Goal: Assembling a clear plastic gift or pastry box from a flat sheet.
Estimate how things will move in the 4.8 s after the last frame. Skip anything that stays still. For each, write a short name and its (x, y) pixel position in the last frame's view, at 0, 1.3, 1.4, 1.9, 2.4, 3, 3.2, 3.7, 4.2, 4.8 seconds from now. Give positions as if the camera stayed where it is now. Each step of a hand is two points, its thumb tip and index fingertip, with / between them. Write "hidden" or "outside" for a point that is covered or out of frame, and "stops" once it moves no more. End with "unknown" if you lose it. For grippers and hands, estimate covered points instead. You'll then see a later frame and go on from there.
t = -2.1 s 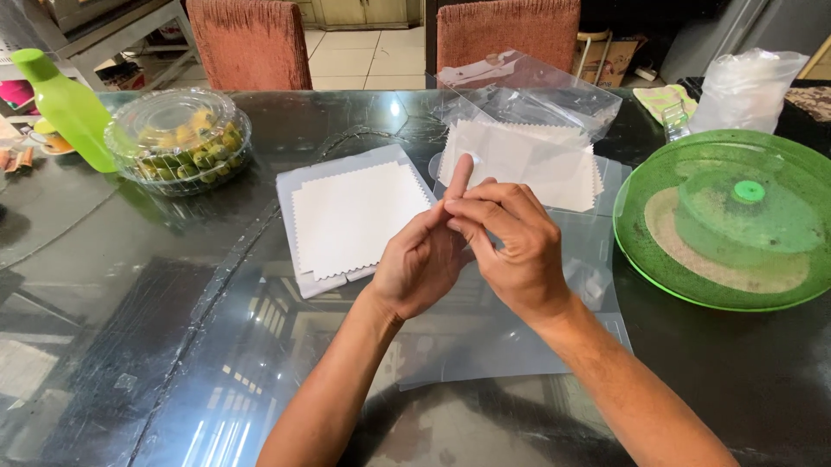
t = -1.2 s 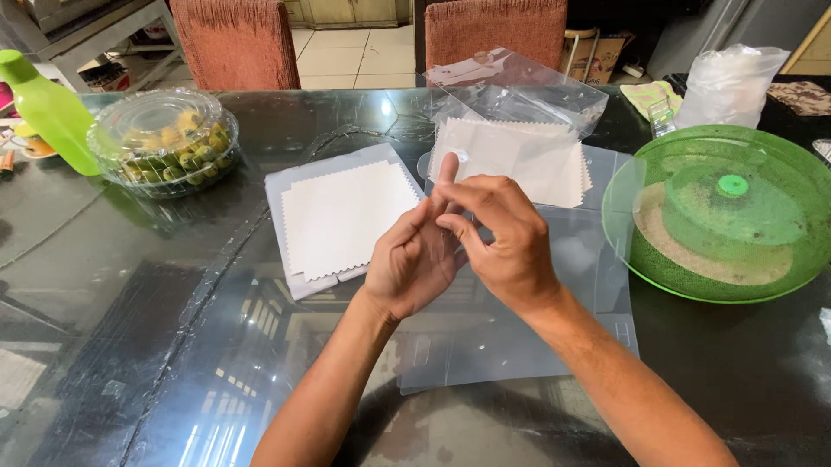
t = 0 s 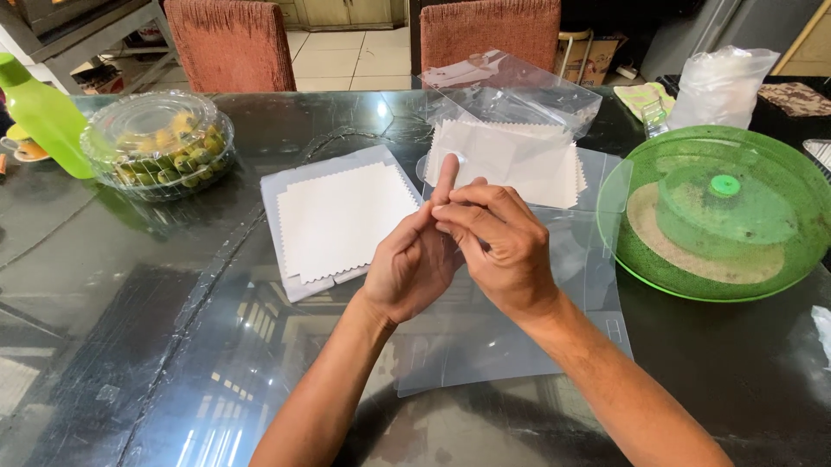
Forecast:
clear plastic box sheet: (517, 253) (504, 253) (501, 253) (445, 232) (471, 244) (431, 179) (393, 152) (392, 194) (420, 231) (353, 227)
thin translucent protective film: hidden (441, 222) (444, 225) (463, 244) (434, 249) (459, 261) (470, 240) (501, 186) (498, 134) (546, 174)
left hand: (428, 203)/(458, 161) (419, 202)/(446, 164) (415, 201)/(444, 164) (372, 183)/(388, 151) (384, 187)/(401, 149) (313, 178)/(321, 132) (303, 199)/(296, 143) (341, 304)/(355, 290) (357, 222)/(361, 197) (243, 218)/(252, 193)
right hand: (441, 224)/(440, 207) (461, 227)/(460, 216) (467, 230)/(465, 218) (488, 234)/(485, 221) (438, 240)/(425, 238) (485, 215)/(474, 191) (499, 168)/(487, 190) (488, 141)/(509, 171) (511, 117)/(537, 158) (586, 126)/(577, 163)

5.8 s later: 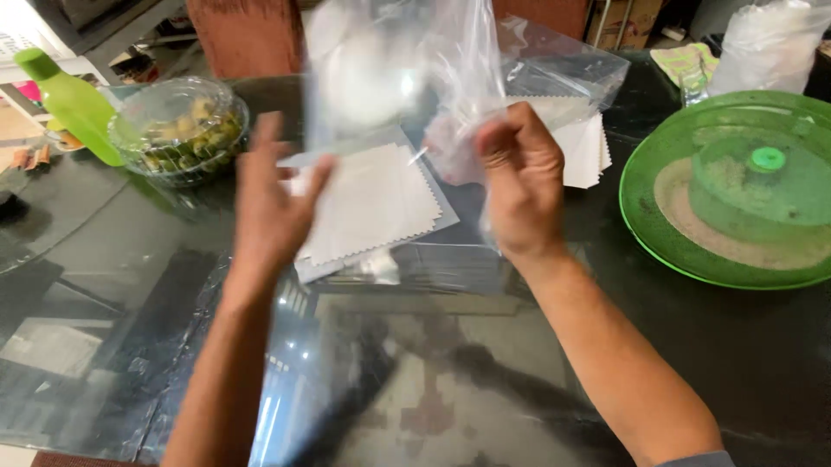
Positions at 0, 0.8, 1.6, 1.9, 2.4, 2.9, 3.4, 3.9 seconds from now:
clear plastic box sheet: (383, 182) (407, 215) (317, 191) (337, 185) (346, 187) (404, 199) (415, 214) (403, 222)
thin translucent protective film: (461, 97) (540, 160) (656, 150) (664, 163) (510, 180) (403, 147) (494, 137) (662, 123)
left hand: (328, 171)/(275, 118) (304, 175)/(347, 155) (190, 208)/(218, 171) (216, 204)/(247, 162) (227, 193)/(255, 154) (393, 168)/(371, 105) (345, 147)/(357, 118) (300, 205)/(321, 185)
right hand: (484, 134)/(479, 147) (595, 96)/(592, 117) (756, 93)/(748, 94) (734, 96)/(751, 52) (521, 167)/(513, 180) (412, 166)/(407, 175) (525, 95)/(517, 117) (703, 75)/(697, 76)

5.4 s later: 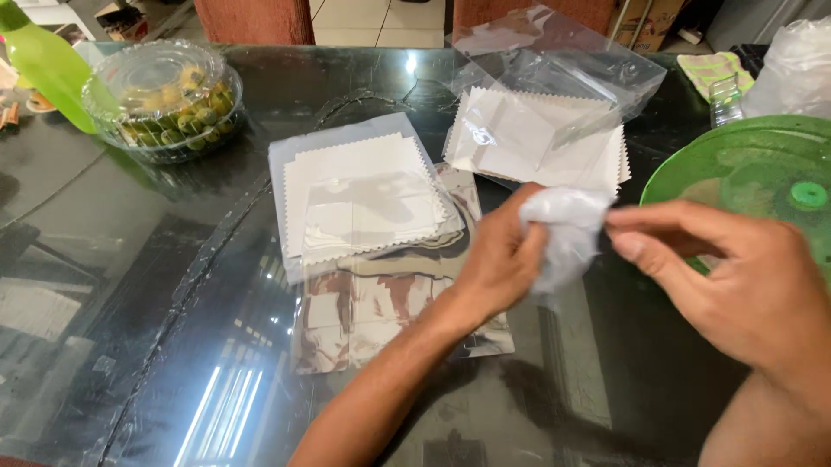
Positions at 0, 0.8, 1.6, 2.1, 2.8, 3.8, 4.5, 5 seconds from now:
thin translucent protective film: (566, 231) (505, 215) (599, 277) (809, 263) outside (751, 316) (769, 338) (785, 359)
crumpled wad of plastic film: hidden hidden hidden outside outside (828, 335) outside outside
left hand: (546, 225)/(568, 197) (515, 184)/(536, 164) (566, 245)/(610, 237) (600, 227)/(570, 137) (385, 261)/(372, 229) (731, 281)/(756, 308) (746, 327)/(741, 318) (708, 275)/(740, 288)
right hand: (632, 230)/(630, 206) (528, 287)/(532, 230) (591, 284)/(580, 183) outside outside (766, 321)/(793, 291) (734, 379)/(722, 299) (782, 328)/(770, 319)

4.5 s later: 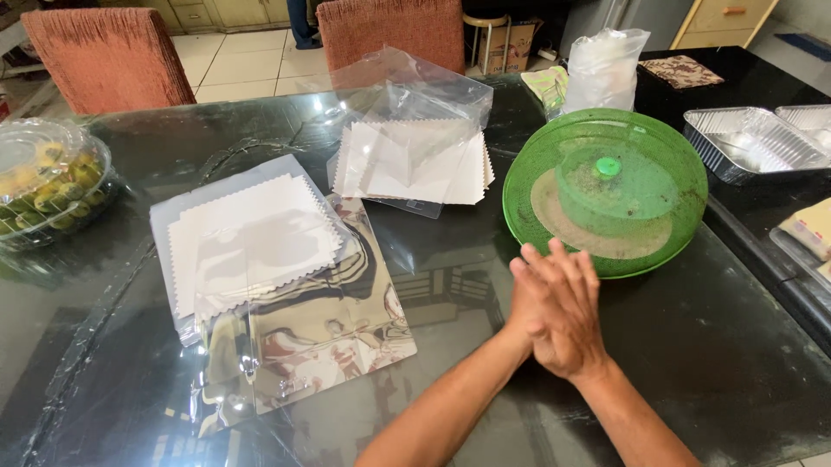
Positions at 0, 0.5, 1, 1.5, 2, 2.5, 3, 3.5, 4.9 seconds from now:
clear plastic box sheet: (299, 311) (299, 311) (299, 311) (299, 311) (299, 311) (287, 300) (286, 307) (252, 279) (300, 295)
thin translucent protective film: (577, 287) (585, 299) (727, 277) hidden hidden hidden hidden hidden hidden
crumpled wad of plastic film: (573, 288) (579, 309) (724, 283) (693, 283) hidden hidden hidden hidden hidden
left hand: (575, 283)/(573, 277) (529, 248)/(566, 254) (490, 299)/(515, 293) (195, 276)/(223, 263) (163, 294)/(141, 285) (178, 292)/(167, 283) (180, 288)/(174, 280) (151, 198)/(67, 148) (193, 214)/(167, 194)
right hand: (533, 322)/(521, 263) (578, 276)/(570, 271) (751, 256)/(733, 275) unknown

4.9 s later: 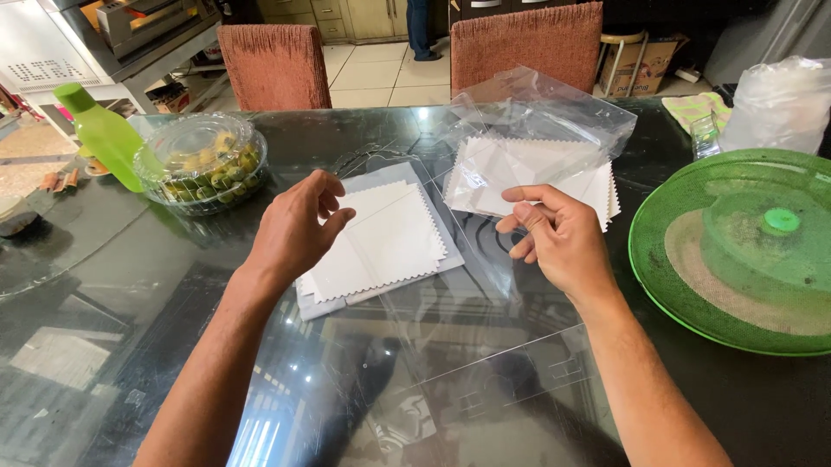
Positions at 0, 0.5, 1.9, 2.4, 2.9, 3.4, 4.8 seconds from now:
clear plastic box sheet: (435, 305) (438, 305) (429, 306) (371, 327) (340, 220) (316, 218) (339, 209)
left hand: (352, 214)/(335, 194) (352, 216)/(337, 196) (420, 250)/(482, 264) (420, 274)/(492, 270) (424, 247)/(379, 165) (386, 188)/(398, 154) (420, 217)/(421, 160)
right hand: (519, 205)/(505, 198) (518, 206)/(504, 199) (532, 207)/(515, 189) (464, 296)/(469, 216) (446, 210)/(458, 150) (437, 207)/(449, 156) (428, 216)/(442, 156)

